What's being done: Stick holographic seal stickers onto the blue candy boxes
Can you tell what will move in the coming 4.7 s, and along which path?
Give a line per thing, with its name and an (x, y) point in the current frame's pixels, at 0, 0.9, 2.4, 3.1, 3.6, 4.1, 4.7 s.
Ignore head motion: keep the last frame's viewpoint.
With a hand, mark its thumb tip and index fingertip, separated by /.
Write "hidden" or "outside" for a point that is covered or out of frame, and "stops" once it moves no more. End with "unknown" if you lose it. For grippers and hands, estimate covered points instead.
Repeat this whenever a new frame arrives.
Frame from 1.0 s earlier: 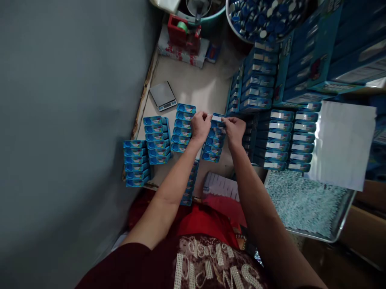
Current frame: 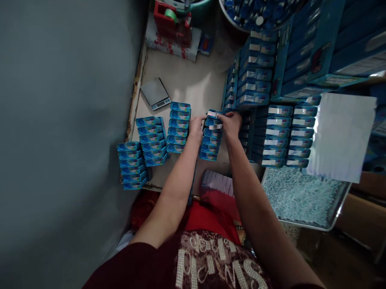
holographic sticker sheet with white backing: (217, 189) (217, 189) (230, 195) (230, 194) (223, 201) (226, 198) (231, 194)
left hand: (207, 117)/(205, 118) (203, 122)/(202, 126) (232, 184)/(229, 172) (242, 180)/(241, 179) (240, 178)/(239, 179) (240, 178)/(239, 179) (247, 177)/(246, 174)
right hand: (218, 114)/(226, 117) (217, 124)/(224, 122) (271, 189)/(267, 188) (252, 181)/(249, 175) (246, 192)/(242, 181) (248, 193)/(241, 184) (269, 212)/(269, 212)

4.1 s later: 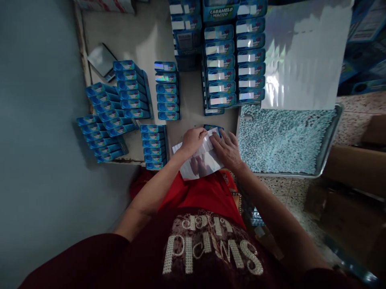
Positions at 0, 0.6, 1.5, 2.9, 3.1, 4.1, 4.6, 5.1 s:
holographic sticker sheet with white backing: (199, 157) (202, 151) (184, 144) (184, 144) (184, 144) (184, 144) (184, 144) (194, 148)
holographic seal sticker: hidden hidden (164, 99) (162, 87) (157, 84) (163, 88) stops
left hand: (207, 133)/(209, 135) (212, 129)/(214, 128) (156, 93)/(158, 98) (154, 92)/(152, 92) (157, 97)/(161, 102) (156, 96)/(157, 100) (158, 98)/(155, 98) (159, 115)/(161, 111)
right hand: (217, 146)/(209, 139) (218, 146)/(222, 149) (166, 92)/(171, 99) (166, 81)/(177, 87) (156, 76)/(171, 87) (171, 95)/(178, 89) unknown

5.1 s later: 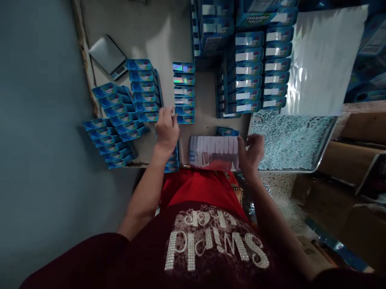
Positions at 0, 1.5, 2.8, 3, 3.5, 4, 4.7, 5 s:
holographic sticker sheet with white backing: (214, 153) (228, 156) (232, 174) (229, 173) (233, 164) (238, 157) (237, 156) (238, 150)
left hand: (175, 119)/(177, 115) (210, 163)/(206, 154) (229, 155)/(229, 156) (226, 150)/(222, 151) (218, 140)/(215, 134) (217, 138)/(215, 125) (215, 137)/(214, 126) (212, 133)/(214, 122)

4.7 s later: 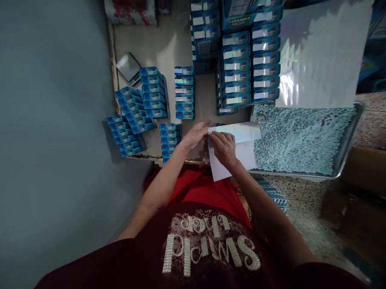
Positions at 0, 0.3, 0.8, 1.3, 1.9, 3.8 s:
holographic sticker sheet with white backing: (233, 151) (236, 145) (239, 140) stops
holographic seal sticker: hidden hidden (174, 118) (175, 112) (179, 108) (181, 108)
holographic seal sticker: hidden hidden (184, 132) hidden hidden (182, 115)
left hand: (211, 130)/(212, 122) (209, 128)/(212, 118) (159, 110)/(174, 116) (174, 109)/(169, 112) (175, 106)/(172, 107) (174, 114)/(173, 122)
right hand: (213, 140)/(209, 136) (213, 149)/(212, 152) (180, 113)/(184, 116) (177, 108)/(182, 113) (183, 104)/(186, 108) (184, 96)/(193, 104)

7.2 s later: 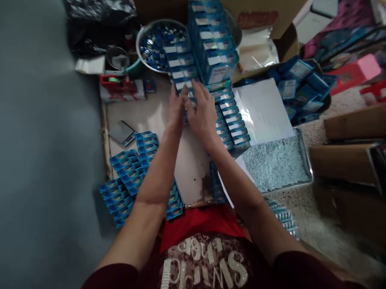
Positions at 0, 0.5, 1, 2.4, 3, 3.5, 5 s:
holographic sticker sheet with white backing: (236, 178) (229, 176) (222, 181) hidden (231, 176) stops
row of blue candy boxes: (183, 74) (187, 93) stops
holographic seal sticker: hidden hidden hidden hidden (162, 189) (163, 185) (166, 177)
holographic seal sticker: hidden hidden hidden hidden (166, 200) (167, 195) (172, 183)
left hand: (183, 84)/(182, 82) (215, 156)/(213, 161) (206, 173)/(203, 168) unknown
right hand: (183, 120)/(183, 105) (236, 158)/(240, 163) (225, 181)/(223, 180) (214, 206)/(218, 205) (159, 194)/(168, 190) (158, 189)/(166, 187) (166, 175)/(174, 172)

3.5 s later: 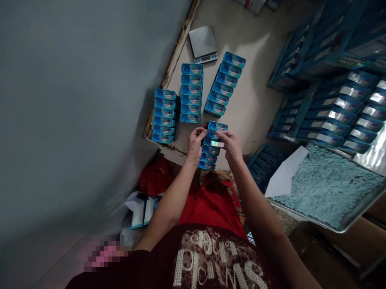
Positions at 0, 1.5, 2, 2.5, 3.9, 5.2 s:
holographic sticker sheet with white backing: (285, 173) (285, 173) (285, 173) (285, 173) (285, 173) (272, 175)
holographic seal sticker: (211, 132) (215, 128) (218, 127) (218, 127) (218, 127) hidden
holographic seal sticker: (218, 144) (220, 137) (224, 140) (216, 142) (213, 136) hidden
left hand: (208, 129)/(206, 132) (211, 123)/(208, 126) (206, 130)/(204, 132) (214, 138)/(209, 141) (211, 132)/(204, 132) unknown
right hand: (216, 132)/(219, 136) (221, 125)/(228, 128) (230, 124)/(239, 134) (219, 139)/(229, 136) (220, 136)/(229, 132) (298, 158)/(288, 157)

